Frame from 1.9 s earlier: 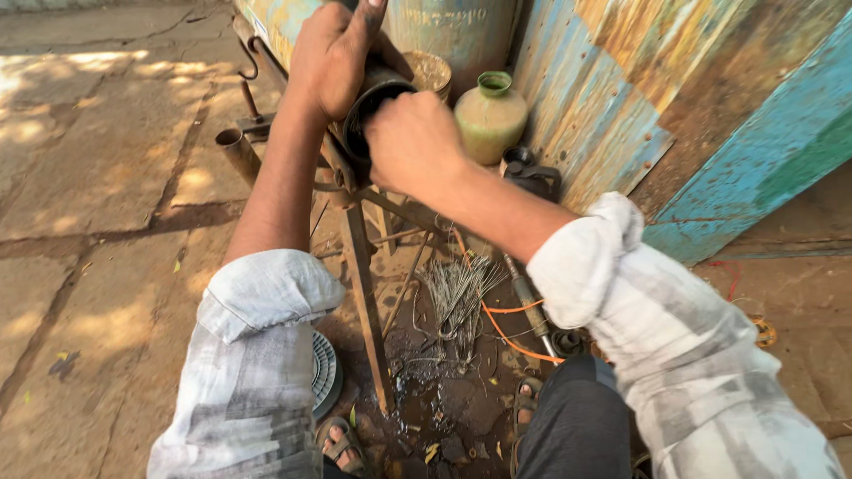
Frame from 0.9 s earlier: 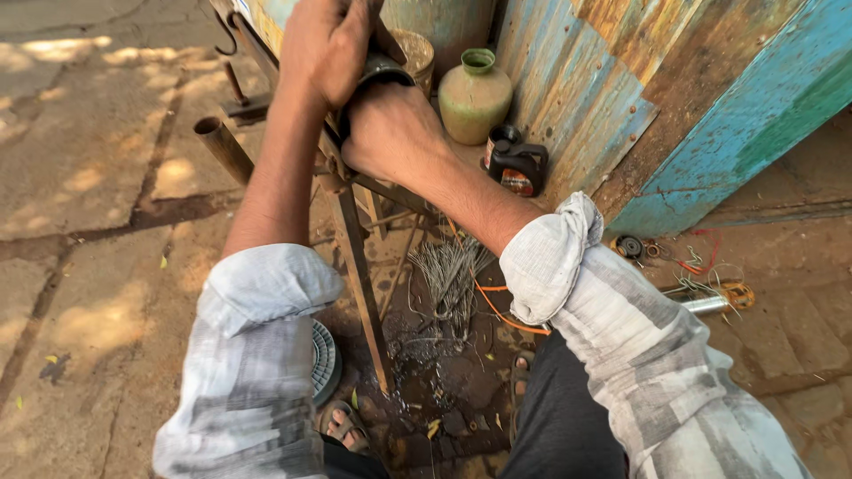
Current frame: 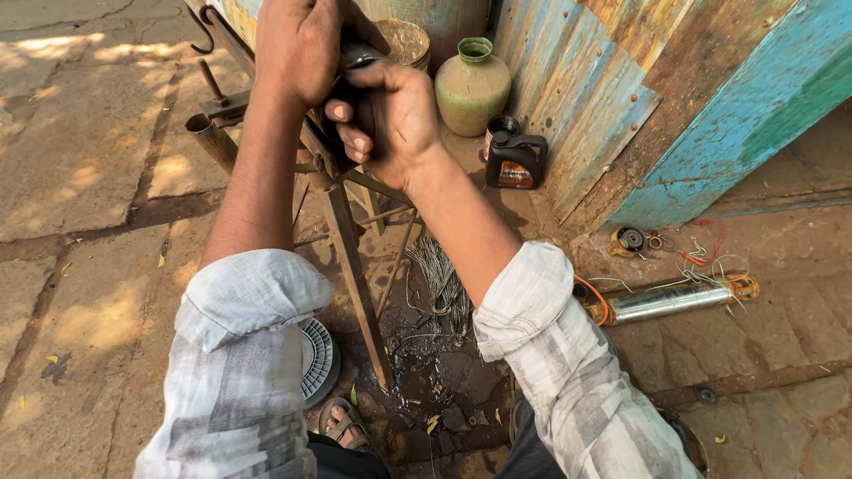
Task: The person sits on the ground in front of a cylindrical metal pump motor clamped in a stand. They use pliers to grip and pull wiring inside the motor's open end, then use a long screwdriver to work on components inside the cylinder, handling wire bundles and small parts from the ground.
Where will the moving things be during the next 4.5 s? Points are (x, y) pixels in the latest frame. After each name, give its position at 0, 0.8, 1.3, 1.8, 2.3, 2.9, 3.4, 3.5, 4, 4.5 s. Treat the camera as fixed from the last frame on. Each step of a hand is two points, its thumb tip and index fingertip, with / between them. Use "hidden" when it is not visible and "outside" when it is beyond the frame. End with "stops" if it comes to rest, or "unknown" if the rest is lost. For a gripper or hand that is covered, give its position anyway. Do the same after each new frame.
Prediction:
left hand: outside/(368, 31) outside/(330, 33) outside/(344, 24) unknown
right hand: (360, 66)/(341, 84) (353, 29)/(324, 81) (378, 64)/(351, 58) (395, 37)/(314, 83) (396, 29)/(324, 70) (372, 71)/(345, 58) (369, 31)/(328, 77) (360, 39)/(329, 56) (402, 48)/(332, 73) (374, 63)/(348, 92)

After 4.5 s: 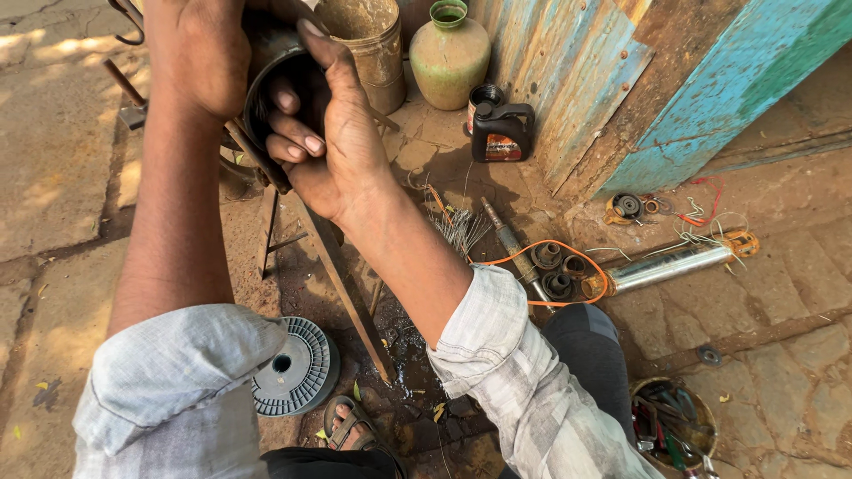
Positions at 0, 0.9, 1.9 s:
right hand: (319, 37)/(293, 75) (326, 109)/(339, 100) (350, 145)/(350, 127)

